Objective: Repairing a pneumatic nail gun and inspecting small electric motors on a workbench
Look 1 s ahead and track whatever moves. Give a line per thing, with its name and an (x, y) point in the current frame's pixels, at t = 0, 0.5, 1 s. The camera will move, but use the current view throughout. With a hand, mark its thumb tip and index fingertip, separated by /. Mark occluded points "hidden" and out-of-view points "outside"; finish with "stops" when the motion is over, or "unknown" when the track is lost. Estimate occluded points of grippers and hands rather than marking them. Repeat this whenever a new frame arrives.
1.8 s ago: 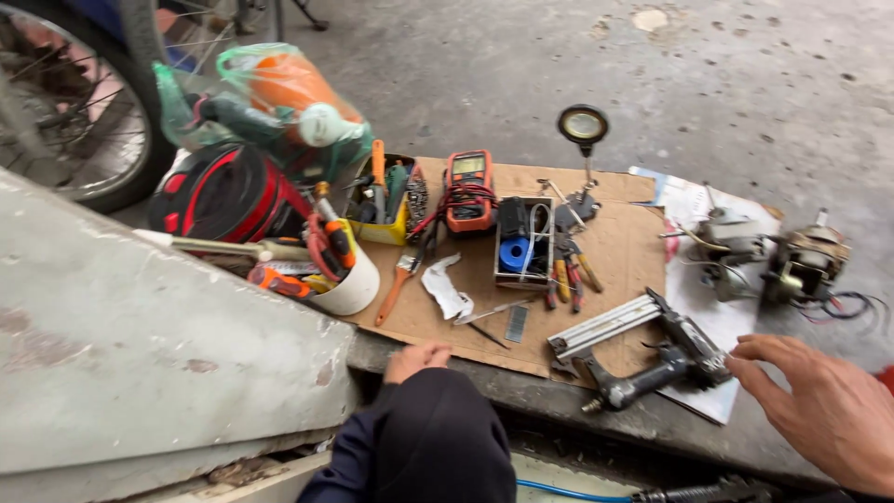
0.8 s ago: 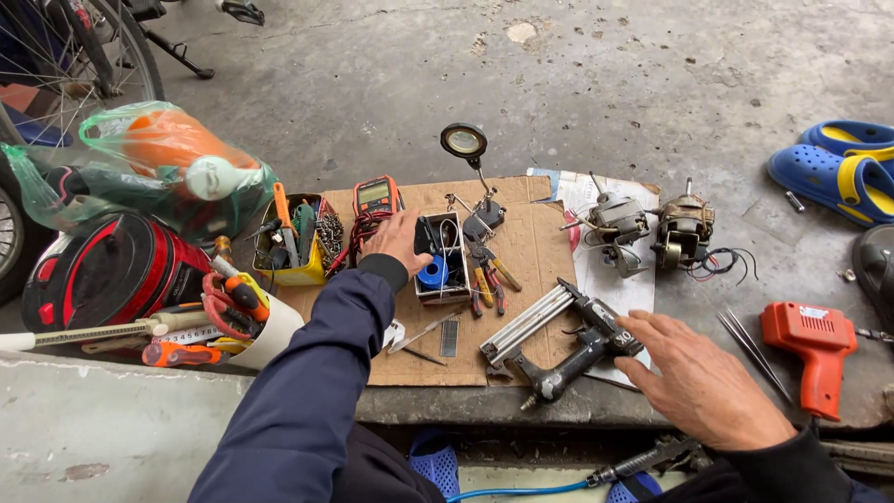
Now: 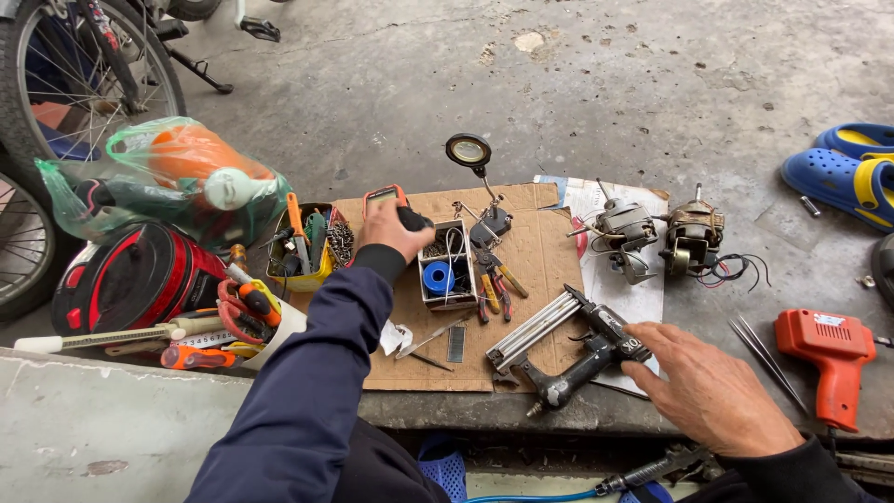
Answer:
black headlamp with orange rim: (411, 219) (591, 338) (566, 353)
left hand: (431, 231)/(407, 213) (600, 398)/(566, 330) (551, 364)/(536, 348)
right hand: (627, 368)/(627, 327) (587, 319)/(580, 304) (549, 331)/(567, 325)

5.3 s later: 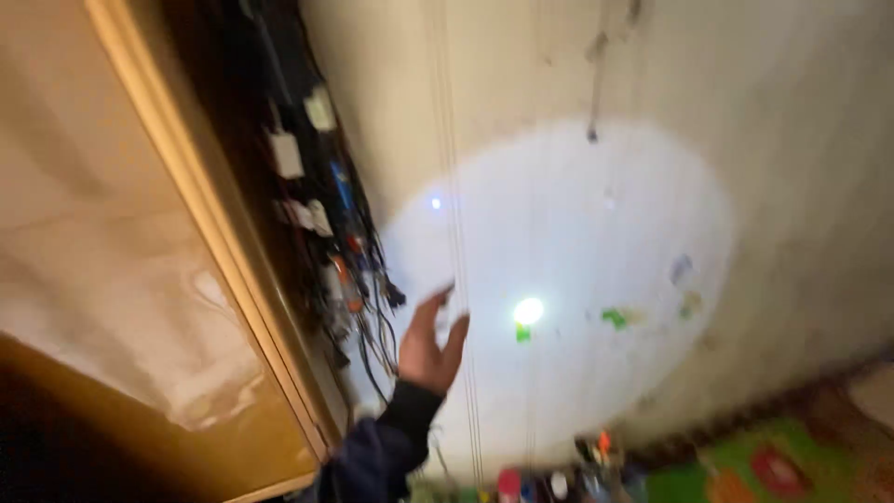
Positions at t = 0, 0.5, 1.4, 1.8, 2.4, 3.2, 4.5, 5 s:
long hex key: hidden hidden hidden hidden hidden (593, 496) outside outside
left hand: (465, 322)/(449, 293) (399, 33)/outside (539, 444)/(537, 450) outside (592, 499)/(588, 483) (591, 488)/(589, 488) (594, 494)/(593, 487) (589, 499)/(589, 495)

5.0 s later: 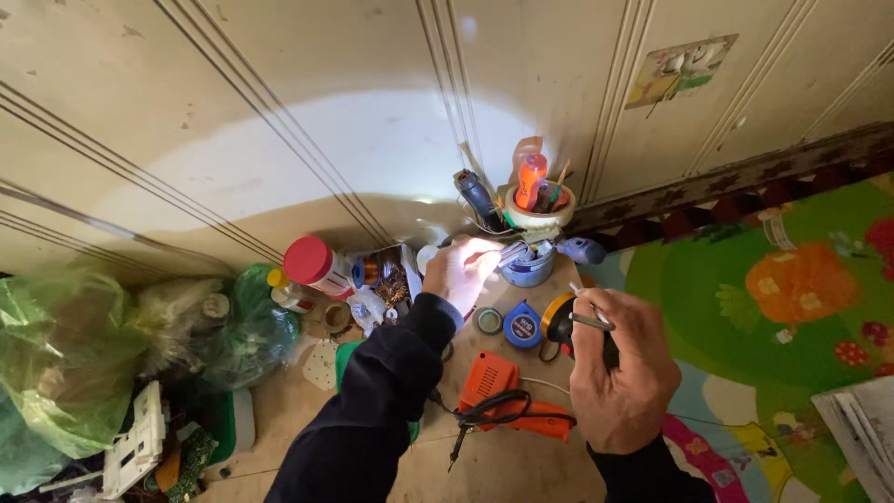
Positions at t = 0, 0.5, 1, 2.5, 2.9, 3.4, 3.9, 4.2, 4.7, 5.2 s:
black headlamp with orange rim: (573, 326) (556, 324) (556, 319) (550, 336) (556, 334) (536, 315) (527, 344) (524, 462) hidden hidden
long hex key: (591, 319) (580, 314) (584, 310) (558, 287) (569, 294) (553, 304) (552, 319) (572, 430) hidden hidden
small hex key: hidden hidden (513, 249) (519, 250) (440, 228) (438, 339) (441, 359) outside hidden hidden
left hand: (494, 256)/(503, 248) (493, 254)/(492, 244) (511, 265)/(508, 248) (515, 260)/(510, 254) (433, 248)/(432, 240) (430, 346)/(431, 342) (441, 375)/(444, 371) outside unknown
right hand: (586, 315)/(583, 296) (576, 308)/(572, 296) (575, 308)/(575, 294) (550, 307)/(556, 312) (555, 304)/(560, 315) (543, 302)/(548, 290) (543, 318)/(548, 308) (558, 424)/(564, 391) unknown

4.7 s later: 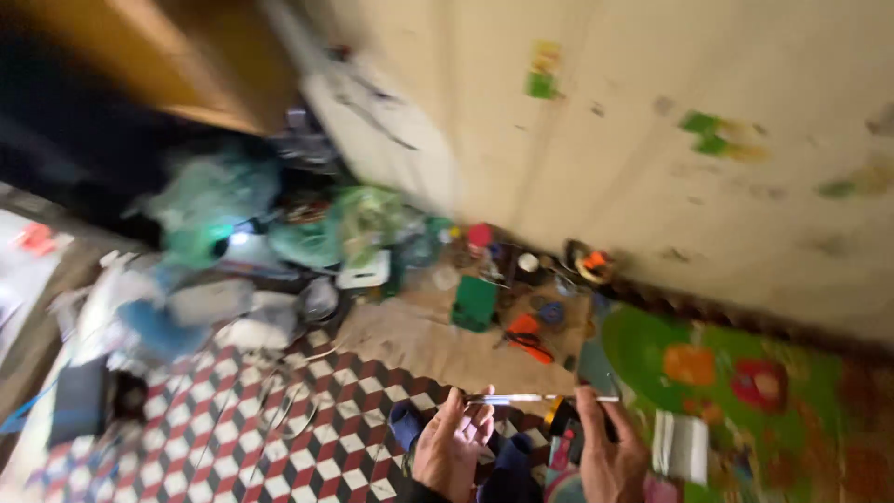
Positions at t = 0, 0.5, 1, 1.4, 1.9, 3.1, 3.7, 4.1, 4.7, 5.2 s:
black headlamp with orange rim: (568, 425) (313, 455) outside outside outside outside outside outside outside outside
long hex key: (559, 398) (168, 448) outside outside outside outside outside outside outside outside
small hex key: (482, 400) hidden hidden hidden hidden hidden outside outside outside outside
left hand: (453, 394)/(470, 388) (181, 461)/(218, 458) outside outside outside outside outside outside outside outside
right hand: (586, 393)/(580, 391) (290, 433)/(300, 425) outside outside outside outside outside outside outside outside

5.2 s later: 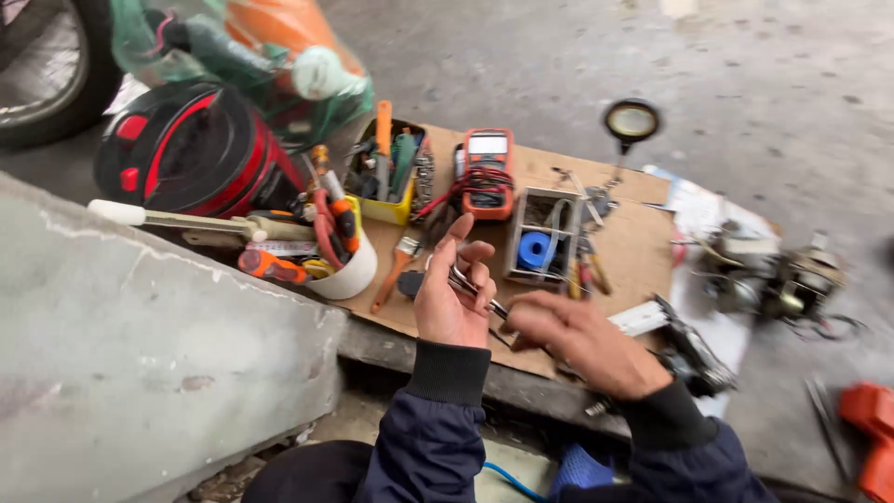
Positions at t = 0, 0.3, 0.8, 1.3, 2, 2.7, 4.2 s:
long hex key: (478, 295) (601, 379) outside (556, 378) (550, 343) (541, 344) (572, 322)
small hex key: (465, 285) (508, 319) (623, 411) (508, 285) (518, 308) hidden (462, 276)
left hand: (452, 242)/(467, 219) (565, 341)/(601, 325) (630, 444)/(639, 430) (521, 310)/(517, 292) (523, 325)/(514, 326) (537, 337)/(526, 334) (464, 286)/(455, 282)
right hand: (511, 313)/(499, 302) (604, 419)/(599, 457) outside (546, 388)/(532, 387) (546, 352)/(526, 356) (531, 359)/(521, 371) (572, 322)/(554, 317)

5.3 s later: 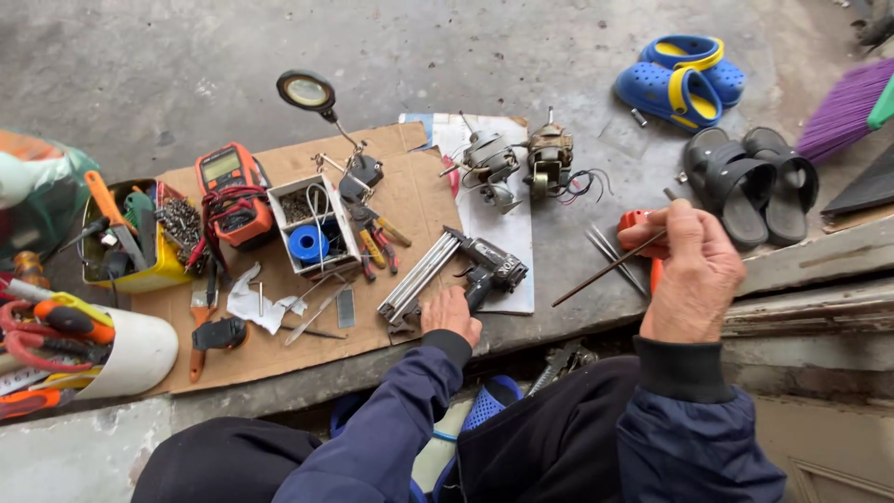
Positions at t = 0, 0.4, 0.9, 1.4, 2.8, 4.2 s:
long hex key: (615, 263) (600, 298) (471, 289) (466, 282) (495, 278) (440, 261)
black and silver pneumatic nail gun: (461, 279) (446, 274) (432, 304) (436, 310) (444, 316) (333, 382)
left hand: (471, 318)/(461, 301) (453, 326)/(435, 326) (436, 356)/(423, 343) (437, 361)/(427, 346) (453, 363)/(443, 343) (366, 405)/(363, 398)
right hand: (681, 206)/(653, 222) (631, 220)/(608, 235) (468, 284)/(460, 295) (463, 276)/(459, 291) (491, 280)/(494, 281) (331, 304)/(321, 301)

